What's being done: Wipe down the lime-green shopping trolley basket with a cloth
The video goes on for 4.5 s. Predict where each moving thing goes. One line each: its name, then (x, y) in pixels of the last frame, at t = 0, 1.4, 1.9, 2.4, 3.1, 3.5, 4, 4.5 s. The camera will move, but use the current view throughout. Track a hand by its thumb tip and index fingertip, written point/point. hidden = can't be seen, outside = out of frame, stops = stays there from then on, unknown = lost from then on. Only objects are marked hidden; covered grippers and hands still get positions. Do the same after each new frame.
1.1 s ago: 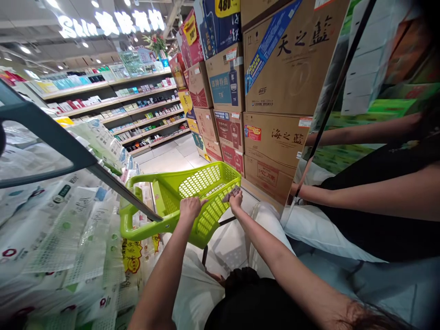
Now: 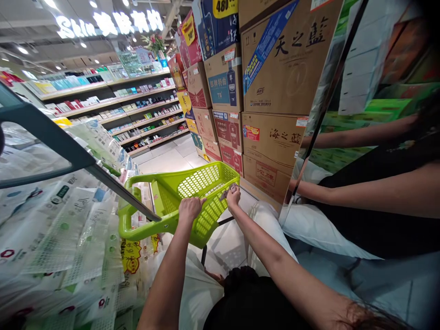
pale purple cloth: (228, 192) (219, 198) (218, 210) (217, 214) (212, 211) (209, 215) (209, 218) (214, 206)
left hand: (206, 198)/(197, 206) (194, 208)/(189, 210) (194, 207)/(190, 211) (194, 205)/(190, 211) (194, 205)/(191, 210) (194, 206)/(191, 210) (194, 205)/(191, 211) (160, 215)/(142, 210)
right hand: (230, 190)/(232, 185) (220, 200)/(224, 194) (219, 207)/(221, 201) (216, 208)/(217, 203) (213, 211)/(212, 206) (208, 214)/(208, 210) (207, 220)/(205, 214) (211, 212)/(210, 203)

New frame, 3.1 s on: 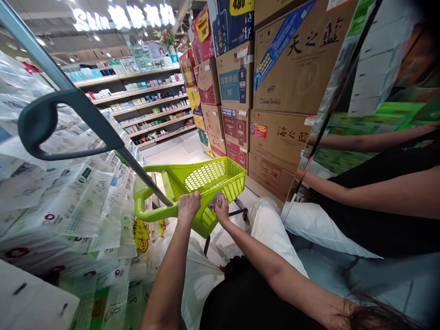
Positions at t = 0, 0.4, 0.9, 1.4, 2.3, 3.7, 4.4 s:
pale purple cloth: (217, 202) (214, 205) (214, 209) (218, 197) (206, 204) (219, 197) (197, 198)
left hand: (201, 194)/(197, 199) (200, 194)/(197, 199) (201, 194)/(197, 199) (170, 200)/(154, 194) (174, 198)/(176, 195) stops
right hand: (217, 202)/(217, 197) (213, 205)/(212, 201) (211, 210)/(210, 204) (216, 202)/(215, 194) (207, 208)/(202, 202) (220, 202)/(214, 194) (199, 206)/(191, 197)

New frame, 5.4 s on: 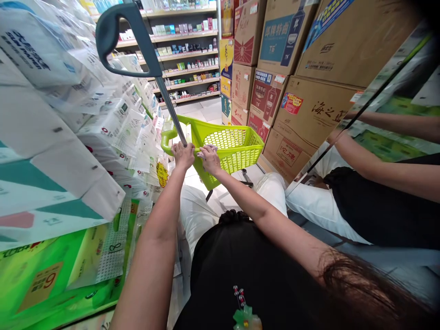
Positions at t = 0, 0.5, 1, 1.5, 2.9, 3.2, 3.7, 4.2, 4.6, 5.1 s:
pale purple cloth: (207, 151) (207, 158) (234, 152) (234, 151) (254, 154) (257, 155) (237, 157) (222, 159) (245, 160) (228, 160)
right hand: (206, 156)/(200, 149) (207, 155)/(203, 148) (229, 153)/(225, 151) (232, 151)/(228, 150) (249, 155)/(248, 150) (253, 155)/(252, 150) (235, 158)/(233, 154) (222, 162)/(219, 156) (247, 156)/(251, 153) (226, 161)/(228, 157)

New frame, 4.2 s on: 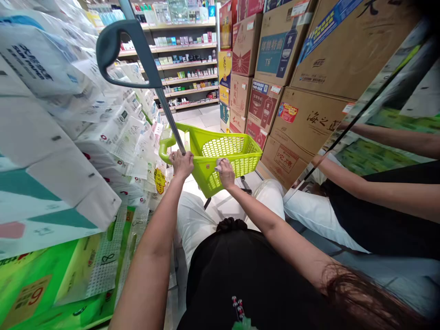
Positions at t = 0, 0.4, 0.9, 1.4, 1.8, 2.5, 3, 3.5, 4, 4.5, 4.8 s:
pale purple cloth: (221, 166) (244, 166) (226, 166) (222, 169) (203, 171) (205, 173) (217, 172) (221, 170) (223, 150) (215, 131) (210, 134)
left hand: (191, 157)/(192, 157) (193, 157)/(194, 157) (192, 158)/(193, 157) (192, 158)/(193, 158) (193, 158)/(194, 157) (192, 158)/(193, 155) (179, 152)/(179, 161) (181, 152)/(182, 160) (193, 154)/(196, 151) (192, 152)/(196, 159) (189, 154)/(193, 160)
right hand: (220, 169)/(217, 163) (245, 162)/(249, 159) (225, 168)/(226, 163) (220, 169)/(221, 164) (201, 173)/(200, 167) (203, 177)/(202, 170) (217, 174)/(218, 167) (223, 170)/(223, 165) (221, 157)/(221, 149) (211, 138)/(210, 133) (204, 141)/(204, 138)

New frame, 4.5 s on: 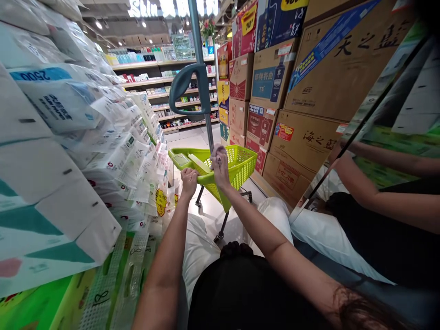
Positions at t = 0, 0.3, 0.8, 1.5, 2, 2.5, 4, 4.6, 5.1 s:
pale purple cloth: (217, 153) (213, 157) (214, 154) (215, 141) (216, 172) (222, 180) hidden (225, 197) (225, 199)
right hand: (214, 160)/(213, 155) (207, 163)/(206, 160) (205, 153)/(212, 154) (206, 148)/(207, 147) (213, 181)/(210, 171) (217, 189)/(217, 177) unknown

